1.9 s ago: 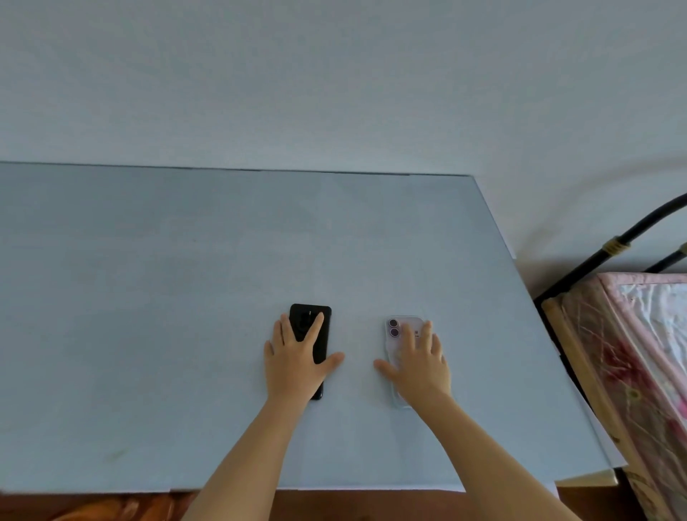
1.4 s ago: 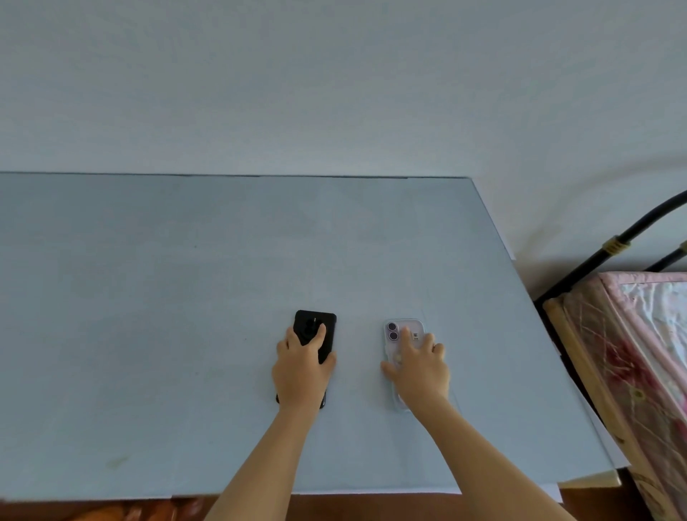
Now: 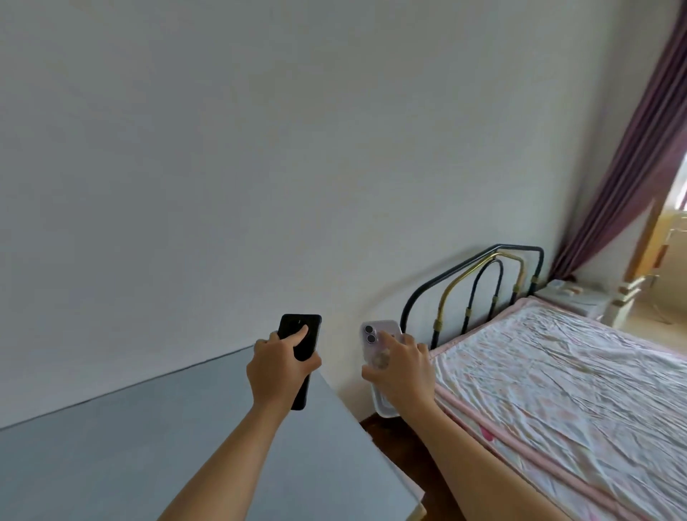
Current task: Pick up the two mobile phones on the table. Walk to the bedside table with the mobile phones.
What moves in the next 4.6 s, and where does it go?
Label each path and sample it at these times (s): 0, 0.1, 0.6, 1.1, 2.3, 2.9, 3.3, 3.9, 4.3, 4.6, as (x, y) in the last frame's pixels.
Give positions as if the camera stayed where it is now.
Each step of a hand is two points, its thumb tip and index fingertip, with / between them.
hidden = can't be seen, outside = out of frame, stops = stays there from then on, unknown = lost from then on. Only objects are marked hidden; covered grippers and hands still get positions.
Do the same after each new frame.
black phone: (295, 360) (313, 355) (491, 405) outside hidden hidden hidden hidden hidden hidden
lilac phone with flower case: (385, 367) (407, 366) (662, 487) hidden hidden hidden hidden hidden hidden hidden
left hand: (314, 352)/(305, 322) (332, 347)/(325, 316) (520, 402)/(515, 350) outside unknown
right hand: (365, 361)/(381, 331) (387, 359)/(404, 329) (617, 466)/(657, 432) unknown

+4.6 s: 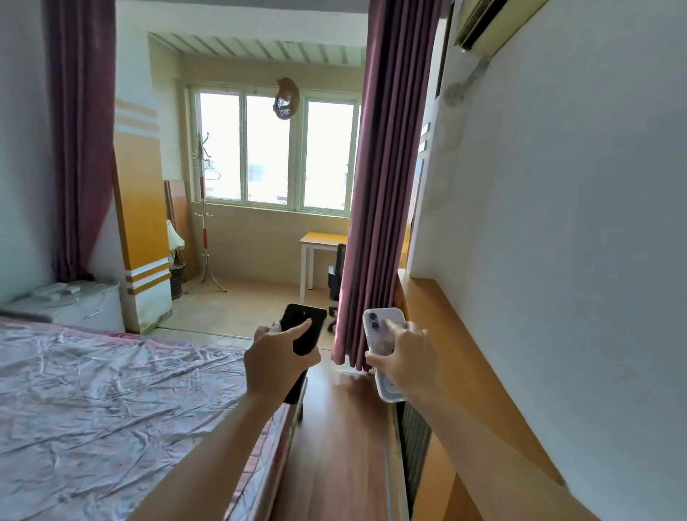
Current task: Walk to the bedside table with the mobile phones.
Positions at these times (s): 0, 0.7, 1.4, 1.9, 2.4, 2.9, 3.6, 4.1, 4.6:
black phone: (297, 351) (306, 265) (320, 242) (318, 232) (311, 221) (288, 219) (232, 224) (195, 221) (160, 222)
lilac phone with flower case: (389, 353) (361, 270) (358, 242) (348, 232) (337, 223) (310, 215) (249, 217) (211, 215) (174, 219)
left hand: (313, 351)/(310, 319) (315, 266)/(312, 250) (327, 243)/(324, 233) (323, 232)/(320, 224) (316, 221)/(312, 215) (291, 218)/(285, 212) (232, 225)/(224, 219) (195, 221)/(187, 216) (160, 222)/(150, 218)
right hand: (365, 352)/(387, 318) (346, 264)/(362, 248) (349, 239)/(358, 229) (341, 230)/(346, 221) (331, 221)/(336, 213) (306, 216)/(306, 211) (246, 219)/(241, 213) (207, 217)/(201, 211) (170, 222)/(163, 216)

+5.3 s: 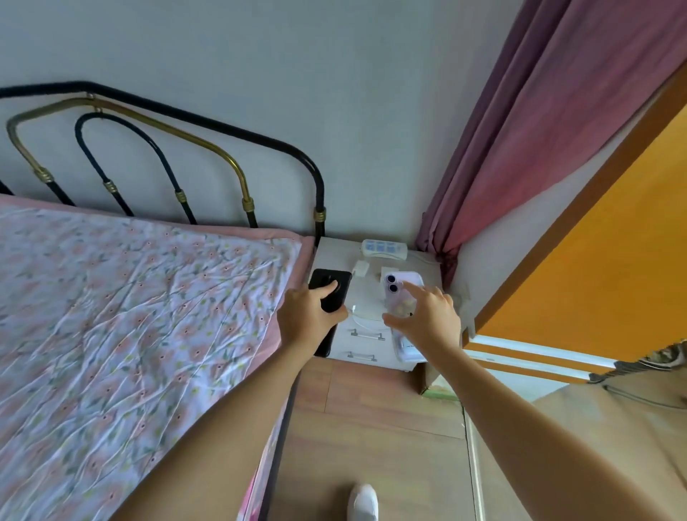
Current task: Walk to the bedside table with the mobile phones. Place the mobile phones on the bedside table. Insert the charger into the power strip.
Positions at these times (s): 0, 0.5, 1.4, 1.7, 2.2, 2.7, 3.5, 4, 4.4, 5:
black phone: (323, 310) (330, 264) (328, 274) (332, 270) stops
lilac phone with flower case: (407, 315) (379, 268) (353, 289) (353, 286) (357, 282) stops
small white charger: (361, 269) (361, 269) (361, 269) (361, 269) (361, 269) (361, 269) (380, 247) (375, 246) stops
white charging cable: hidden (430, 282) (430, 282) (430, 282) (430, 282) (430, 282) (426, 258) (412, 251) (406, 247) (401, 238)
left hand: (347, 306)/(337, 277) (343, 262)/(336, 246) (337, 273)/(334, 263) (341, 269)/(337, 259) (341, 267)/(334, 258) (340, 256)/(331, 248) (371, 254)/(367, 239) stops
right hand: (386, 315)/(403, 282) (363, 270)/(376, 254) (342, 285)/(358, 279) (342, 284)/(357, 276) (347, 275)/(366, 270) (349, 256)/(369, 256) (377, 241)/(382, 243) (371, 242)/(377, 248) (369, 242)/(375, 248) (366, 245)/(375, 248)

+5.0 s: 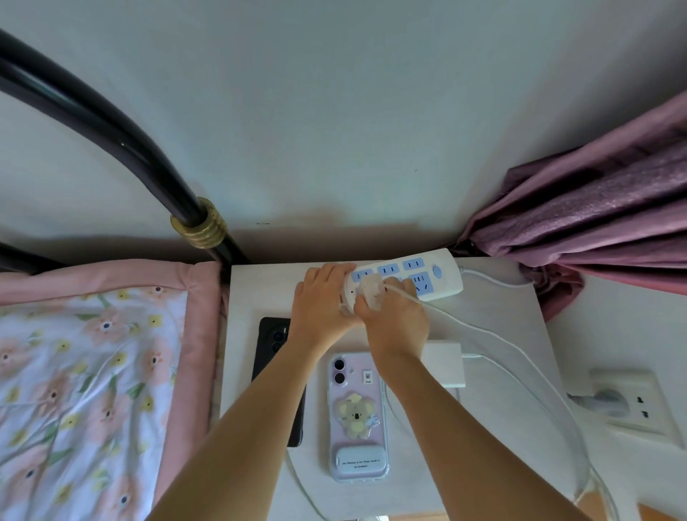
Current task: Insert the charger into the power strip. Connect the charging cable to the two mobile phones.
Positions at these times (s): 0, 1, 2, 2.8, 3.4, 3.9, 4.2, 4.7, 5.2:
black phone: (276, 378) (276, 378) (276, 378) (276, 378) (276, 378) (276, 378) (276, 378) (274, 380) (289, 367)
large white and orange charger: (442, 364) (450, 333) (447, 275) (430, 271) stops
white charging cable: (526, 358) (555, 290) (555, 290) (555, 290) (555, 290) (555, 290) outside outside outside
white looped charging cable: (515, 381) (515, 381) (435, 442) (432, 438) (408, 501) stops
left hand: (368, 303)/(352, 265) (378, 322)/(361, 270) (381, 324)/(362, 271) (380, 324)/(361, 270) (319, 350)/(313, 338) (305, 443)/(267, 468) (294, 448)/(278, 451) (275, 466)/(273, 452) (287, 453)/(292, 434)
right hand: (358, 289)/(381, 287) (430, 333)/(455, 316) (456, 277)/(446, 256) (430, 267)/(429, 266) (425, 296)/(441, 241) (318, 394)/(313, 375) (287, 380)/(300, 346) (244, 401)/(264, 314) (256, 379)/(277, 308)

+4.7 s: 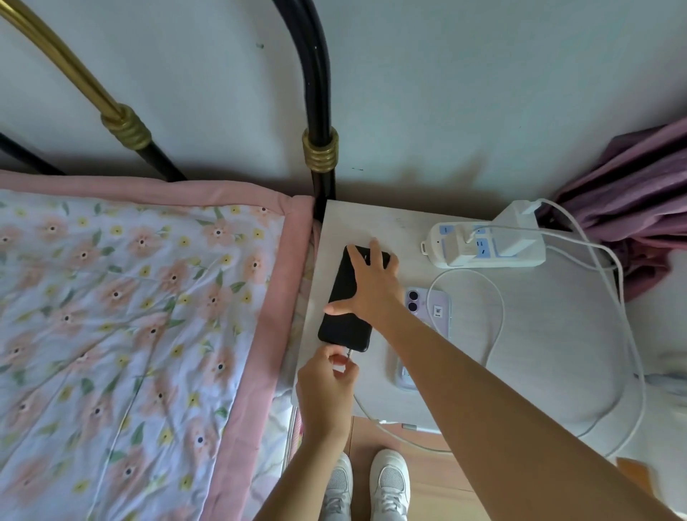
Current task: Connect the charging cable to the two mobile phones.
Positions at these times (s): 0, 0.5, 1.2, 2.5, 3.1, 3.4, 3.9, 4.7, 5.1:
black phone: (353, 299) (366, 291) (377, 283) (377, 285) (371, 286) (365, 295) (357, 298) (375, 300) (375, 300)
white charging cable: (413, 445) (413, 453) (409, 455) (409, 460) (409, 456) (410, 460) (574, 457) stops
white looped charging cable: (500, 322) (500, 322) (500, 322) (500, 322) (500, 322) (500, 322) (500, 322) (500, 322) (524, 384)
left hand: (349, 363)/(349, 352) (361, 355)/(366, 342) (354, 336)/(363, 339) (352, 333)/(362, 341) (350, 335)/(361, 344) (360, 344)/(362, 355) (356, 346)/(324, 332) (499, 392)/(477, 429) (452, 362)/(472, 378)
right hand: (327, 308)/(353, 242) (339, 294)/(363, 240) (348, 277)/(380, 239) (350, 273)/(388, 241) (348, 281)/(386, 235) (338, 298)/(366, 242) (332, 299)/(369, 241) (453, 328)/(450, 328) (482, 343)/(482, 353)

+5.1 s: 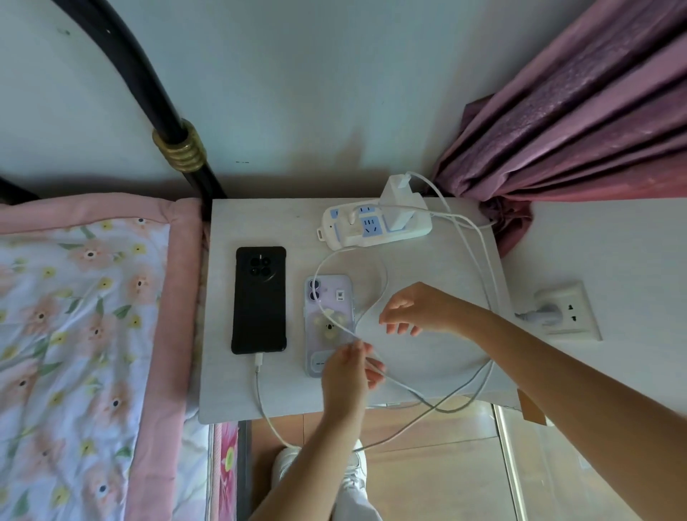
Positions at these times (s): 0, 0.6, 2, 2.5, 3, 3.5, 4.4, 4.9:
lilac phone with flower case: (330, 324) (330, 324) (330, 324) (325, 315) (298, 277) (312, 273) (314, 279) (324, 306)
white looped charging cable: (370, 360) (377, 324) (372, 291) (387, 330) (375, 352) (362, 352) (360, 370) (373, 375)
left hand: (357, 341)/(375, 353) (375, 318)/(384, 330) (367, 351)/(319, 314) (331, 313)/(327, 322) (305, 265)/(305, 265) (318, 260)/(315, 260) (324, 272)/(318, 269) (333, 303)/(322, 299)
right hand: (380, 318)/(382, 326) (366, 290)/(361, 301) (377, 303)/(373, 298) (385, 321)/(390, 336) (362, 312)/(353, 344) (354, 299)/(348, 334) (347, 314)/(339, 346) (335, 363)/(325, 380)

